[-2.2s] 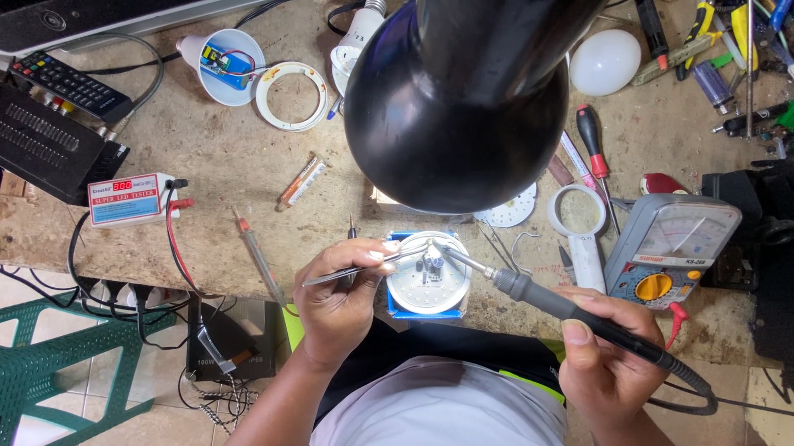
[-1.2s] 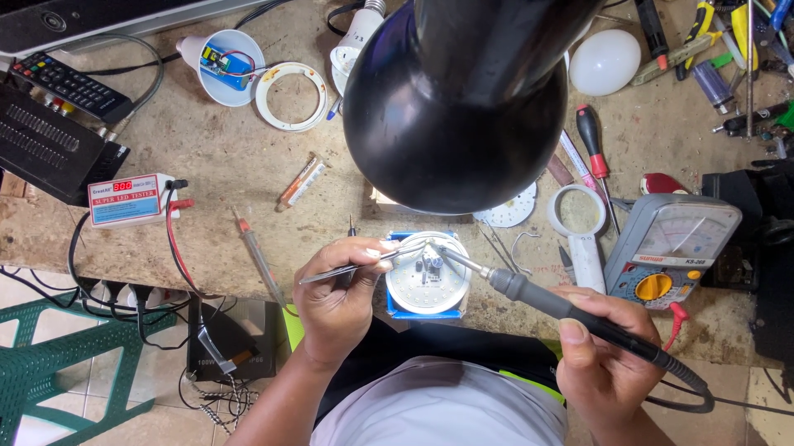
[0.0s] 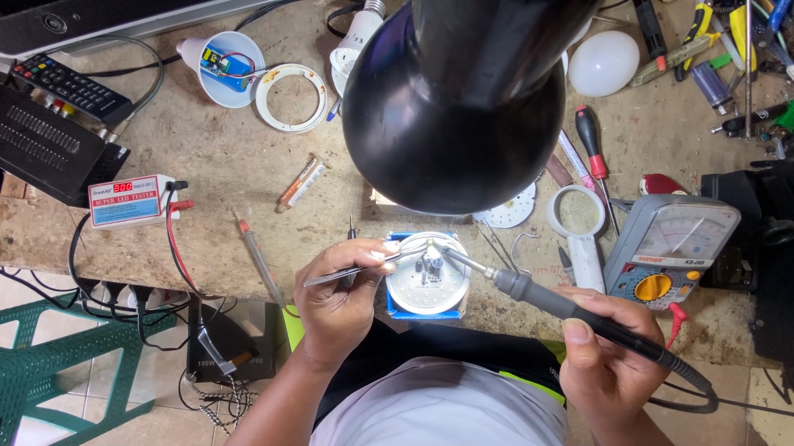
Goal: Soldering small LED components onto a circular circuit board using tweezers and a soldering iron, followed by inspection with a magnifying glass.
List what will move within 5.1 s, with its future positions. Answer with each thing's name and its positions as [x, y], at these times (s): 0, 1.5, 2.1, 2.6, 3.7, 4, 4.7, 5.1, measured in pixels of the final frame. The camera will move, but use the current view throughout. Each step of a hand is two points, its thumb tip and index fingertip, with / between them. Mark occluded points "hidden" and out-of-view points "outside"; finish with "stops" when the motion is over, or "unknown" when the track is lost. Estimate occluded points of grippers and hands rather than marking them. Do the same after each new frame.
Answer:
grey and black soldering iron: [558, 306] [557, 306] [558, 306] [558, 307] [584, 280] [544, 276] [530, 275] [566, 281]
right hand: [574, 324]/[585, 306] [574, 323]/[585, 306] [572, 324]/[584, 306] [570, 327]/[584, 307] [574, 319]/[576, 300] [475, 326]/[523, 289] [458, 329]/[510, 292] [547, 322]/[554, 307]

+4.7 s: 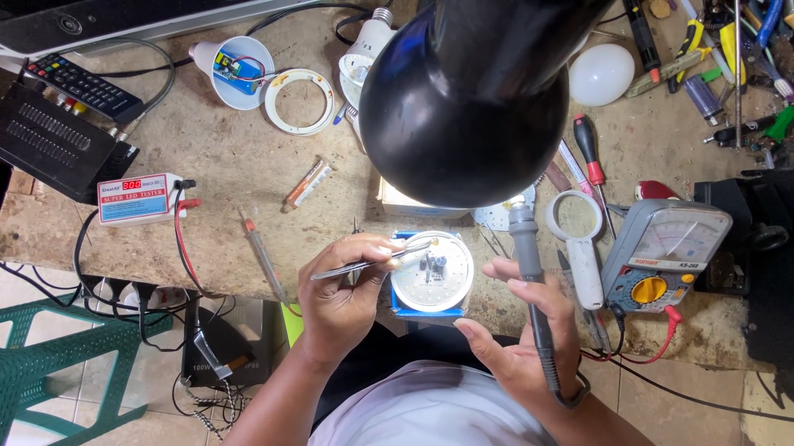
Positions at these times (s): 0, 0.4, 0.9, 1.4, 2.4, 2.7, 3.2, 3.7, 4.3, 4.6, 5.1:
curved metal tweezers: [370, 263] [369, 264] [370, 265] [371, 264] [363, 257] [355, 221] [360, 217] [362, 218] [364, 218] [353, 212] [300, 175]
grey and black soldering iron: [531, 273] [565, 278] [585, 280] [619, 288] [563, 301] [573, 311] [539, 307] [534, 302] [537, 303] [567, 310] [650, 296]
left hand: [390, 256]/[386, 259] [394, 259]/[387, 260] [395, 260]/[389, 261] [395, 259]/[389, 260] [390, 252]/[380, 251] [365, 219]/[365, 213] [364, 209]/[361, 207] [368, 210]/[365, 210] [367, 212]/[365, 211] [356, 204]/[353, 199] [301, 177]/[305, 165]
right hand: [461, 326]/[511, 288] [547, 318]/[553, 303] [580, 321]/[576, 303] [625, 325]/[650, 291] [583, 317]/[581, 293] [593, 336]/[604, 308] [547, 327]/[557, 307] [542, 321]/[551, 298] [548, 324]/[556, 299] [586, 330]/[595, 311] [660, 308]/[684, 310]

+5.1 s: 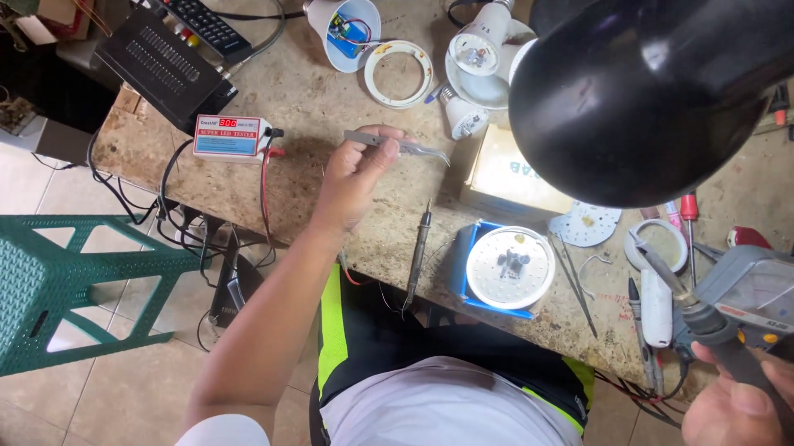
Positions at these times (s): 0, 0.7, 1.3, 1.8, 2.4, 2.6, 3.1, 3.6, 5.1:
curved metal tweezers: [396, 145] [365, 203] [371, 205] [374, 206] [373, 203] [372, 204] [374, 205] [367, 199] [433, 189]
grey and black soldering iron: [726, 347] [775, 330] [771, 301] [758, 288] [755, 301] [757, 302] [747, 302] [745, 300] outside
left hand: [397, 147]/[401, 136] [380, 205]/[377, 192] [381, 208]/[378, 196] [383, 208]/[381, 198] [381, 205]/[380, 197] [380, 205]/[380, 197] [383, 205]/[382, 199] [377, 196]/[375, 195] [427, 185]/[432, 184]
right hand: [735, 362]/[764, 371] outside/[781, 349] outside outside/[780, 322] [787, 364]/[772, 323] [789, 363]/[774, 324] [780, 358]/[767, 316] [778, 364]/[765, 320] outside

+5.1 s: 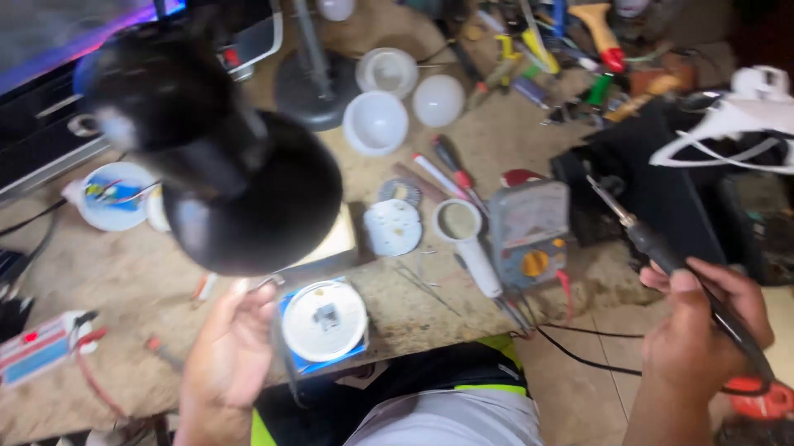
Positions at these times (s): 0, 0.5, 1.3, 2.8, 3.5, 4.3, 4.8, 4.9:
curved metal tweezers: [252, 286] [253, 287] [257, 286] [269, 289] [266, 291] [269, 297] stops
grey and black soldering iron: [664, 258] [650, 247] [594, 201] hidden hidden hidden hidden hidden
white magnifying glass: [468, 245] [468, 245] [471, 243] [370, 344] [382, 354] [386, 364] [388, 370] [390, 371]
left hand: [243, 287]/[249, 282] [239, 287]/[245, 284] [244, 282]/[253, 283] [259, 284]/[267, 285] [258, 285]/[263, 289] stops
right hand: [678, 273]/[688, 263] [657, 246]/[664, 241] [454, 286]/[457, 250] [344, 367]/[361, 328] [356, 372]/[374, 335] [362, 376]/[375, 339] [367, 381]/[381, 344] [368, 384]/[385, 346]

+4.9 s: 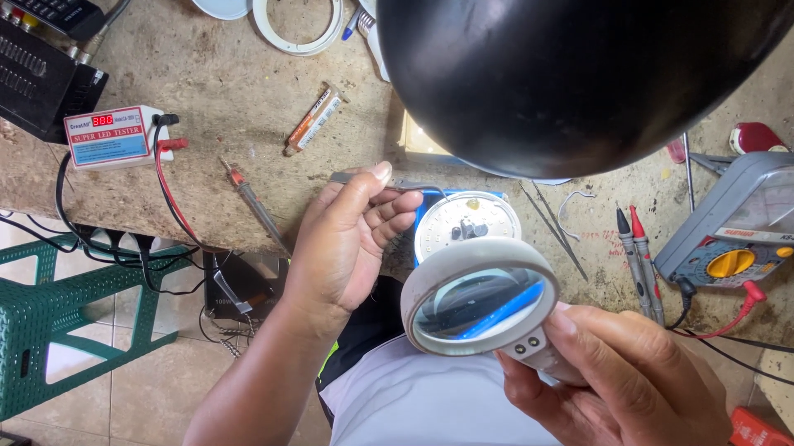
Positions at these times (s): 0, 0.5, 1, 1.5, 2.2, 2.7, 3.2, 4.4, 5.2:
curved metal tweezers: [390, 185] [384, 254] [382, 256] [364, 256] [370, 258] [363, 248] [376, 290] [363, 276] [365, 275]
left hand: [383, 171]/[382, 177] [401, 257]/[384, 248] [400, 259]/[387, 252] [383, 264]/[366, 254] [392, 262]/[385, 253] [388, 251]/[372, 246] [390, 298]/[364, 289] [370, 283]/[345, 279] [380, 283]/[346, 279]
right hand: [510, 352]/[559, 322] [517, 370]/[564, 328] [507, 354]/[553, 319] [506, 356]/[547, 319] [499, 358]/[541, 327] [506, 355]/[552, 326] stops

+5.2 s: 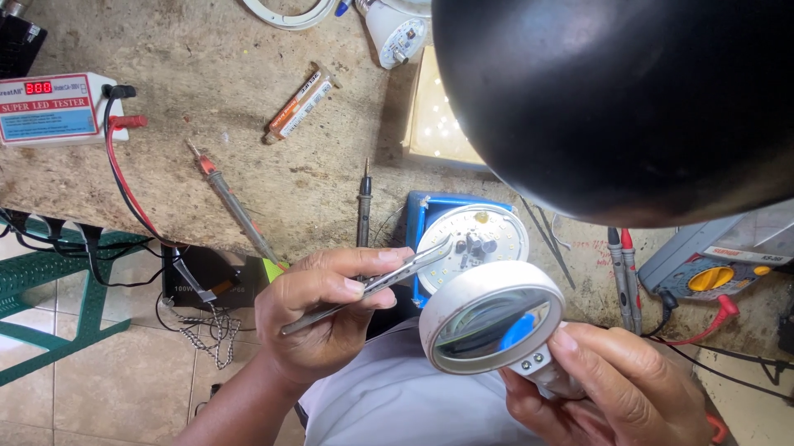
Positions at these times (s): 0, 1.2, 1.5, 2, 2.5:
curved metal tweezers: [370, 287] [382, 255] [388, 248] stops
left hand: [384, 295]/[350, 293] [382, 263]/[363, 263] [383, 257]/[368, 260] [380, 259]/[372, 265] [380, 259]/[374, 267]

